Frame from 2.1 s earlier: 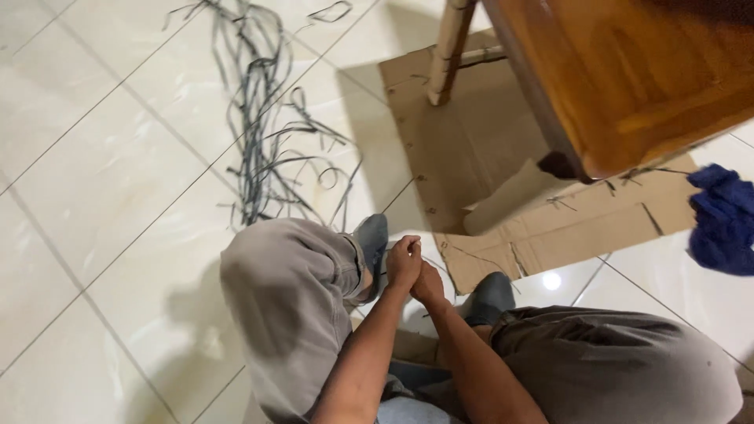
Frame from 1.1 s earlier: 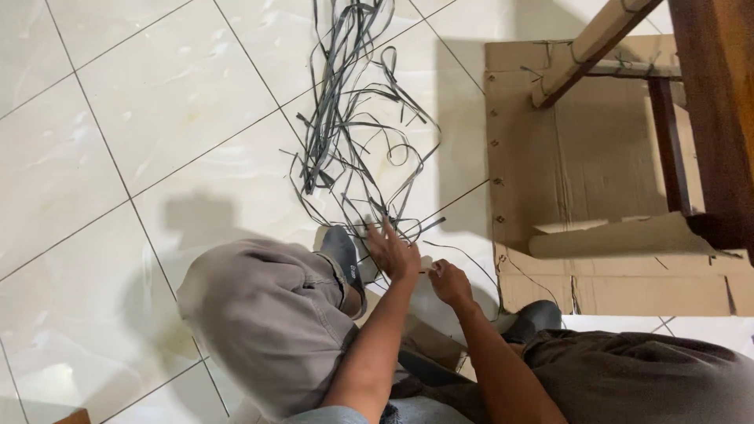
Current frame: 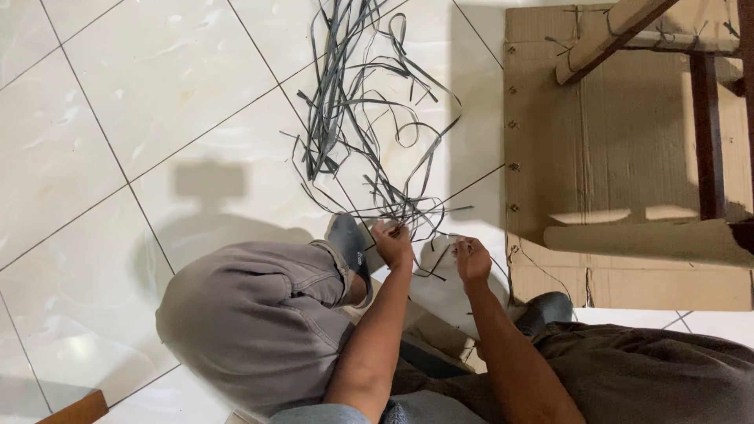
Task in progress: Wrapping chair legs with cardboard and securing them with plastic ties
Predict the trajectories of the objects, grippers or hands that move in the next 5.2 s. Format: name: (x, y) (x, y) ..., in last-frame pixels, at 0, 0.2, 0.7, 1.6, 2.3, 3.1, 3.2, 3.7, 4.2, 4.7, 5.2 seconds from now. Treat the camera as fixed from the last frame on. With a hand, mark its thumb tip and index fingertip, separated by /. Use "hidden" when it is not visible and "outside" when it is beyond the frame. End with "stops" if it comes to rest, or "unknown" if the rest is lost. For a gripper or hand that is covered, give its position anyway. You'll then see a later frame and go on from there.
short black plastic tie: hidden hidden hidden (489, 162) (593, 199) (748, 249) (753, 244) (752, 244) hidden hidden hidden
left hand: (405, 228)/(384, 220) (396, 217)/(382, 221) (370, 173)/(366, 167) (495, 150)/(496, 130) (545, 138)/(545, 130) (670, 248)/(699, 188) (682, 248)/(705, 189) (693, 245)/(715, 183) (677, 250)/(698, 190) (710, 168)/(700, 192) (732, 177)/(727, 180)
right hand: (460, 240)/(458, 241) (461, 238)/(460, 240) (465, 240)/(466, 241) (497, 182)/(486, 168) (599, 219)/(597, 224) (753, 257)/(746, 253) outside/(753, 240) (735, 245)/outside (695, 226)/(734, 209) (698, 207)/(730, 194) (682, 218)/(720, 200)

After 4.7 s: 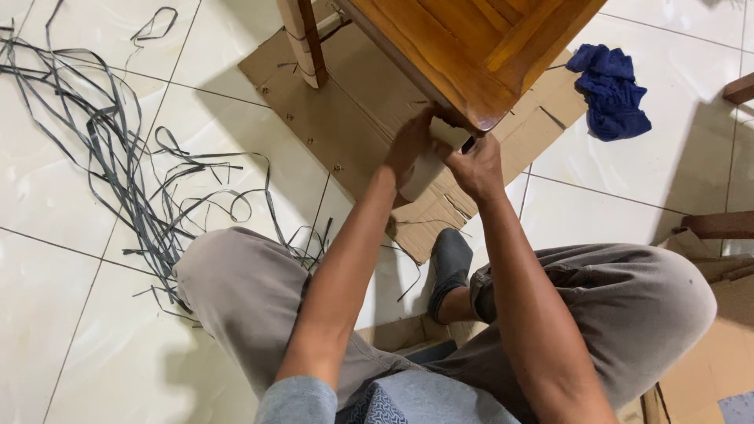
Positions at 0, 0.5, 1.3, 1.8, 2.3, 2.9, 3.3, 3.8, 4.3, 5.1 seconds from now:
short black plastic tie: hidden hidden (417, 128) (429, 149) (437, 152) (445, 159) (450, 162) (447, 163) stops
left hand: (432, 106)/(448, 120) (444, 105)/(448, 106) (415, 127)/(419, 124) (423, 150)/(429, 158) (434, 152)/(438, 156) (449, 158)/(449, 161) (451, 162)/(446, 166) (454, 161)/(450, 168) (455, 169)/(449, 172) (451, 161)/(451, 158)
right hand: (433, 145)/(444, 123) (439, 154)/(450, 125) (438, 155)/(452, 127) (433, 153)/(448, 124) (438, 148)/(467, 128) (477, 156)/(469, 158) (462, 164)/(455, 168) (444, 177)/(438, 185) (449, 179)/(454, 174) (455, 180)/(448, 191)

